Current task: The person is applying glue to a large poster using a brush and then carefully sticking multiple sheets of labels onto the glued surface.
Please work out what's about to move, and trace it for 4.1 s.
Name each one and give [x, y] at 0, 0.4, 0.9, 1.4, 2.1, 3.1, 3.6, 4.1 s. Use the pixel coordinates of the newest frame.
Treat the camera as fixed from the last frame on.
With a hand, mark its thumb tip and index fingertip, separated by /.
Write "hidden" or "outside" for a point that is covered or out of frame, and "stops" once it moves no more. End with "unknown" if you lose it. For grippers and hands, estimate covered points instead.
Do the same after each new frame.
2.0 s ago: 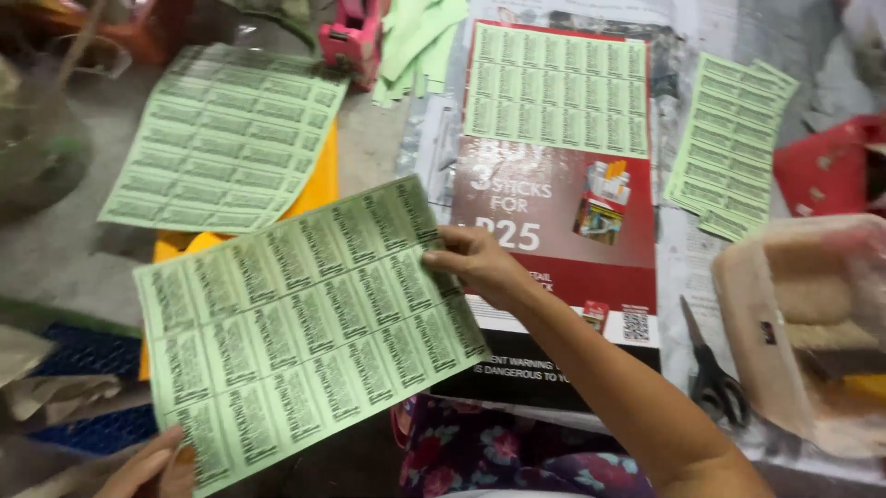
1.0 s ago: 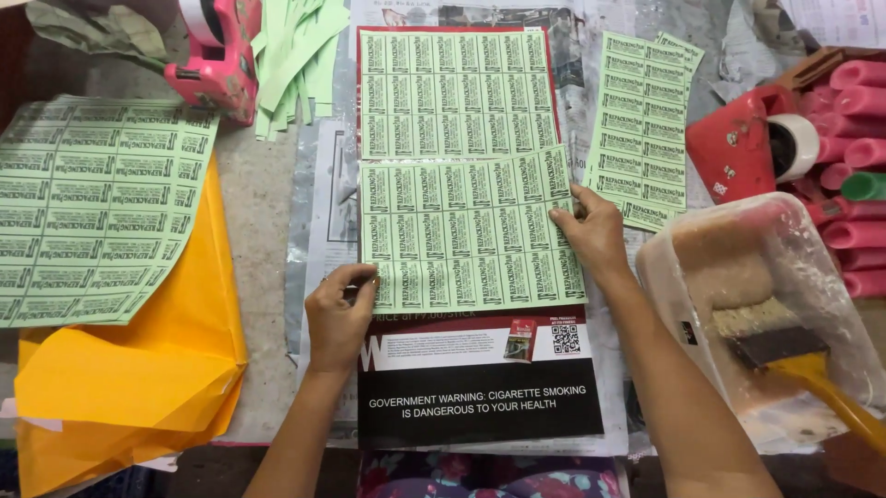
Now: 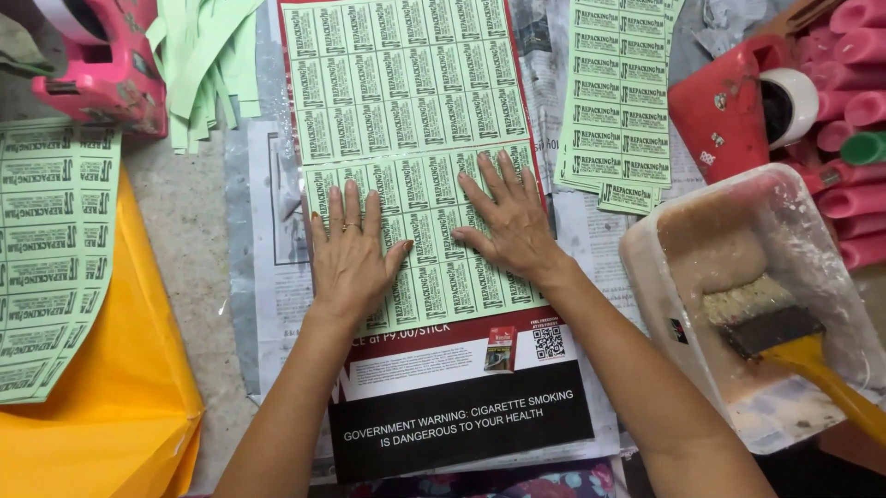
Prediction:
left hand: [410, 238]/[373, 195] [411, 237]/[373, 193] [390, 230]/[345, 183] [388, 229]/[342, 186] [341, 311]/[333, 234] [350, 333]/[344, 249] [351, 338]/[345, 250] [355, 334]/[347, 243]
right hand: [451, 233]/[459, 178] [449, 232]/[458, 177] [451, 233]/[460, 177] [450, 234]/[459, 178] [450, 236]/[459, 182] [423, 328]/[406, 257] [527, 183]/[522, 171] [599, 175]/[620, 177]

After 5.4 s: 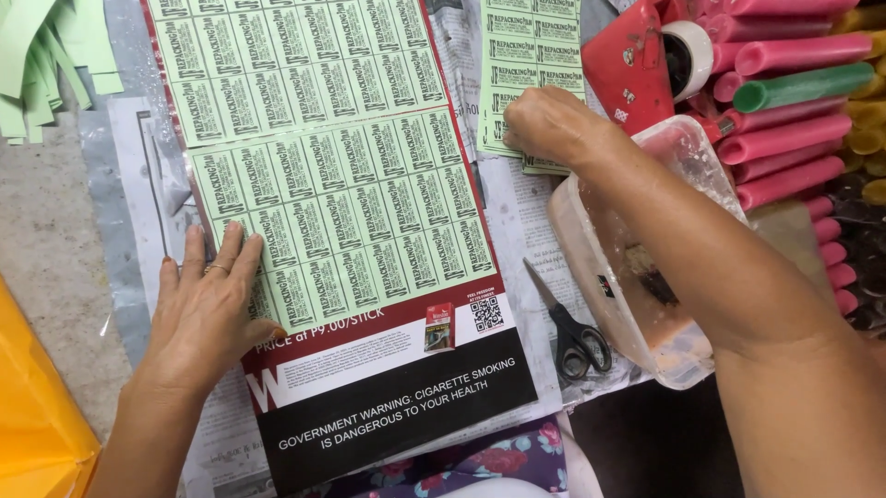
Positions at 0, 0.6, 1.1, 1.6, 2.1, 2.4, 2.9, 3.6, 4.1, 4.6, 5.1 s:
narrow green label sheet: [532, 58] [534, 34] [544, 4] [562, 12] [563, 4] [560, 6] [558, 12] outside outside [451, 211] [299, 379]
narrow green label sheet: hidden hidden hidden hidden hidden hidden hidden [558, 48] [552, 53] [535, 84] [535, 84]
left hand: [277, 332]/[255, 229] [311, 315]/[287, 217] [540, 78]/[552, 65] [548, 77]/[541, 59] [553, 82]/[536, 57] [548, 82]/[544, 61] [549, 65]/[540, 67] [502, 121]/[510, 125] [514, 130]/[494, 131] [403, 245]/[416, 214] outside
right hand: [512, 141]/[538, 143] [547, 84]/[567, 107] [556, 60]/[539, 59] [555, 52]/[540, 68] [549, 62]/[542, 51] [548, 64]/[538, 52] [555, 85]/[542, 58] outside outside [521, 347]/[507, 325] [584, 371]/[455, 281]

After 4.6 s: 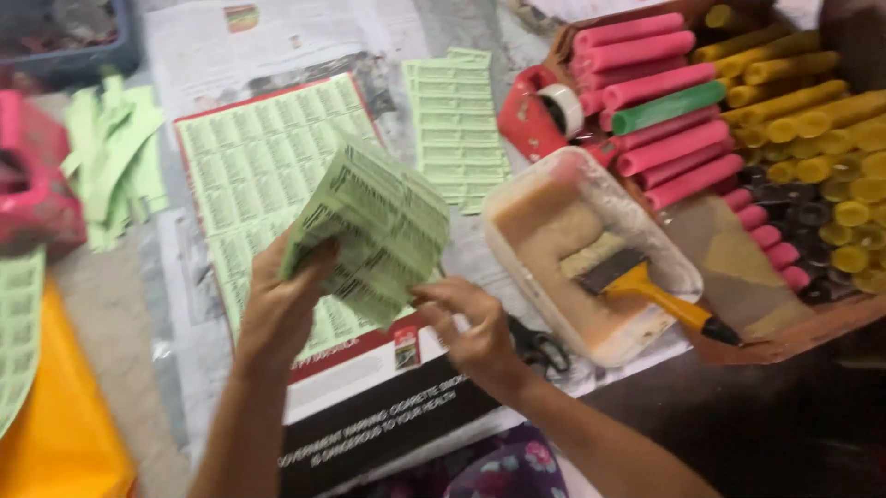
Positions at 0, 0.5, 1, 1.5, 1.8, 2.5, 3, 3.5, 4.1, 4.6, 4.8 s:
narrow green label sheet: [371, 228] [261, 373] [242, 374] [241, 289] [218, 340] [525, 285] [357, 415] [371, 391] stops
left hand: [332, 250]/[340, 229] [154, 484]/[155, 464] outside outside [64, 390]/[30, 429] [276, 394]/[251, 383] [131, 493]/[266, 417] [275, 430]/[268, 432] [281, 418]/[259, 407] [330, 423]/[301, 393] [332, 423]/[302, 394]
right hand: [420, 307]/[410, 294] [426, 290]/[366, 267] [366, 319]/[344, 294] [346, 309]/[335, 186] [391, 293]/[383, 277] [577, 291]/[582, 277] [470, 347]/[467, 330] [440, 341]/[441, 315] [446, 342]/[444, 309] [418, 379]/[413, 341] [416, 379]/[413, 341]

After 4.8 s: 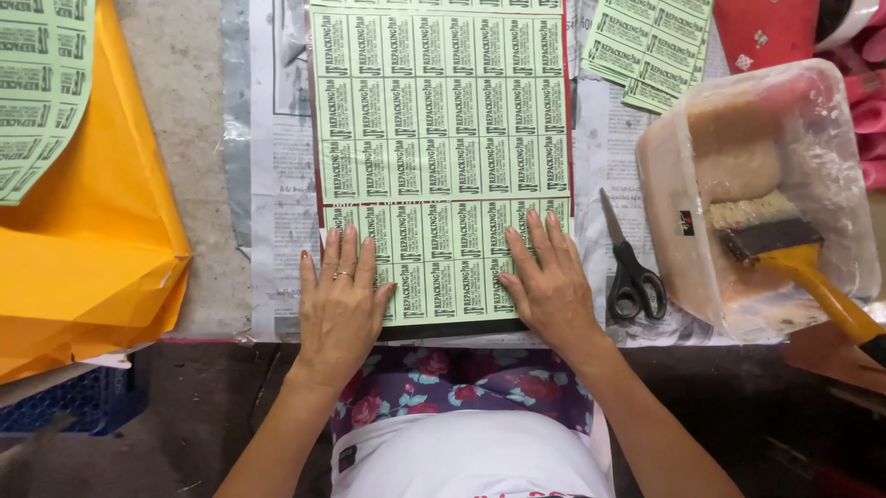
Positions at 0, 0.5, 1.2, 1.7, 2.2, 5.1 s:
red and black cigarette poster: [440, 97] [440, 97] [440, 97] [440, 97] [437, 85] [551, 46]
large green label sheet: [440, 107] [440, 107] [440, 107] [440, 107] [434, 110] [560, 22]
narrow green label sheet: [446, 263] [442, 262] [445, 261] [439, 262] [442, 267] [635, 145]
left hand: [396, 284]/[372, 243] [388, 284]/[367, 242] [330, 313]/[323, 256] [277, 338]/[281, 321] [330, 156]/[342, 143] outside
right hand: [497, 273]/[507, 232] [493, 274]/[503, 230] [391, 323]/[387, 275] [407, 341]/[401, 292] [482, 401]/[465, 369] outside

